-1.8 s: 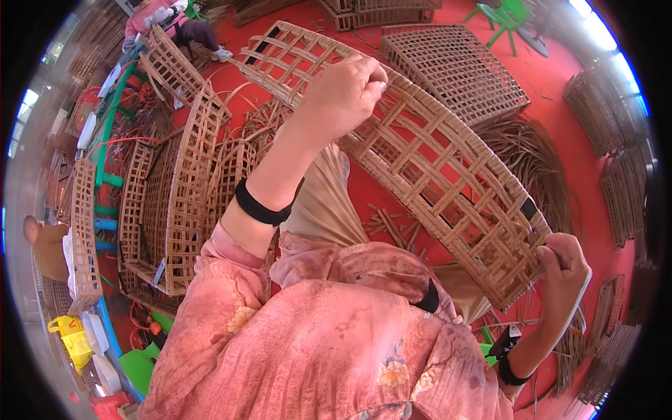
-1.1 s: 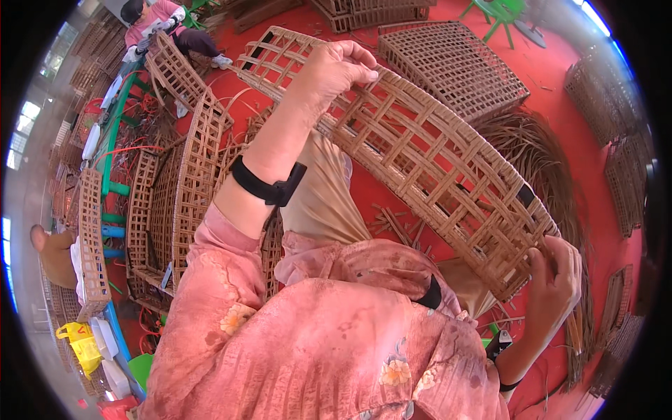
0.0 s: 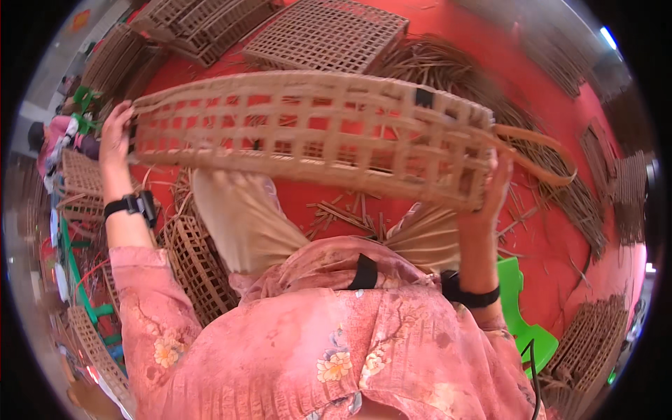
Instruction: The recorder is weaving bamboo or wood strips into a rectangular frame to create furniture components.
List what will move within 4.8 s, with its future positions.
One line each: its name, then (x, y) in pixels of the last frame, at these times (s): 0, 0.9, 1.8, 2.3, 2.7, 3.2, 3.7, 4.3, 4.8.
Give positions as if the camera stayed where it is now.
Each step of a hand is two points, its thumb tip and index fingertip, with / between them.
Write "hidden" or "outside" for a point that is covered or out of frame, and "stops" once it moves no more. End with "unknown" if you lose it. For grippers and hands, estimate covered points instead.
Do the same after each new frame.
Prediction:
woven rectangular basket frame: (315, 134) (318, 143) (342, 134) (338, 135) (331, 133) (320, 138) (325, 136) (274, 160) (293, 144)
long flat weaving strip: (546, 152) (257, 69) (388, 86) (373, 90) (332, 87) (320, 83) (315, 81) (216, 61) (279, 84)
left hand: (129, 109)/(128, 100) (142, 86)/(137, 75) (300, 96)/(302, 84) (302, 95)/(302, 74) (263, 107)/(265, 102) (247, 109)/(243, 103) (245, 102)/(248, 96) (115, 117)/(111, 119) (201, 116)/(205, 107)
right hand: (508, 153)/(478, 137) (583, 91)/(569, 57) (399, 107)/(410, 113) (369, 105)/(384, 108) (327, 99)/(347, 98) (315, 98)/(341, 99) (299, 92)/(333, 93) (184, 108)/(193, 102) (247, 99)/(264, 100)

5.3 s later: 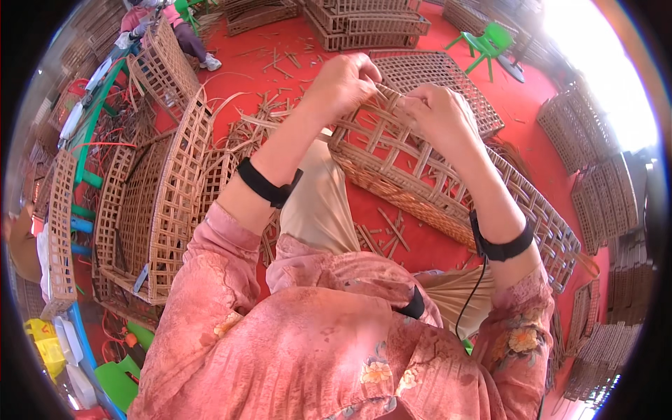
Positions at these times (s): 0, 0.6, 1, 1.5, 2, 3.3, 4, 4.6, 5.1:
woven rectangular basket frame: (436, 170) (457, 167) (473, 189) (481, 186) (398, 201) (471, 234) (471, 233) (452, 225) (418, 212)
long flat weaving strip: (388, 92) (314, 63) hidden hidden hidden hidden hidden hidden hidden
left hand: (372, 88)/(374, 79) (243, 14)/(243, 10) (354, 72)/(344, 77) (354, 45)/(340, 62) (289, 25)/(281, 25) (480, 250)/(510, 247) (486, 251)/(507, 257) (487, 278)/(505, 253) (481, 285)/(504, 262)
right hand: (403, 105)/(413, 114) (394, 189)/(403, 161) (447, 196)/(469, 174) (567, 257)/(568, 257) (505, 273)/(510, 257) (485, 269)/(509, 245) (481, 259)/(496, 241) (483, 238)/(478, 232) (458, 230)/(455, 237)

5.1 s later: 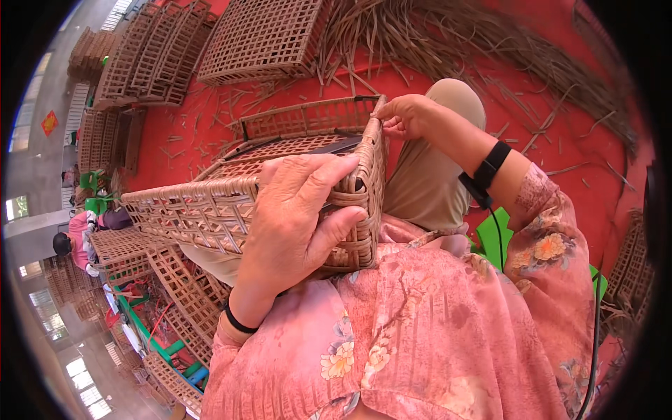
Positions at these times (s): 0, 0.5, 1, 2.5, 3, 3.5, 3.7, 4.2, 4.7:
woven rectangular basket frame: (268, 189) (237, 184) (216, 183) (265, 154) (248, 158) (216, 154) (208, 157) (199, 147) (212, 134)
left hand: (357, 214)/(354, 158) (405, 197)/(396, 158) (410, 178)/(394, 149) (346, 105)/(345, 69) (342, 90)/(343, 64) (371, 84)/(369, 64) (375, 75)/(389, 66) (351, 44)/(357, 35) (139, 161)/(138, 163)
right hand: (369, 111)/(376, 118) (407, 113)/(405, 124) (401, 92)/(387, 108) (372, 97)/(353, 71) (374, 101)/(350, 66) (388, 84)/(361, 61) (394, 77)/(373, 62) (392, 53)/(367, 33) (376, 63)/(381, 23)

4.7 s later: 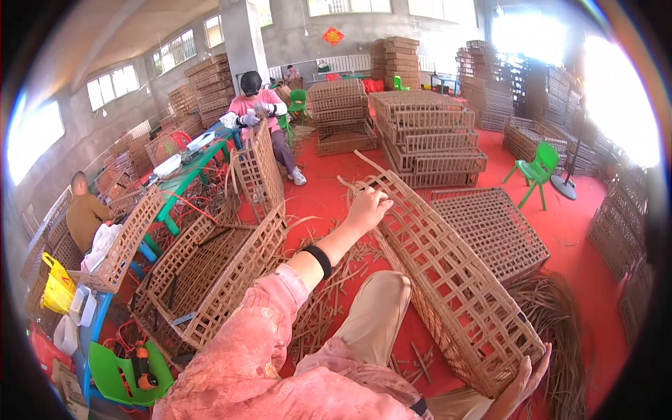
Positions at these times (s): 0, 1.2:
left hand: (392, 202)/(385, 197) (378, 174)/(372, 179)
right hand: (531, 359)/(548, 343) (521, 371)/(540, 365)

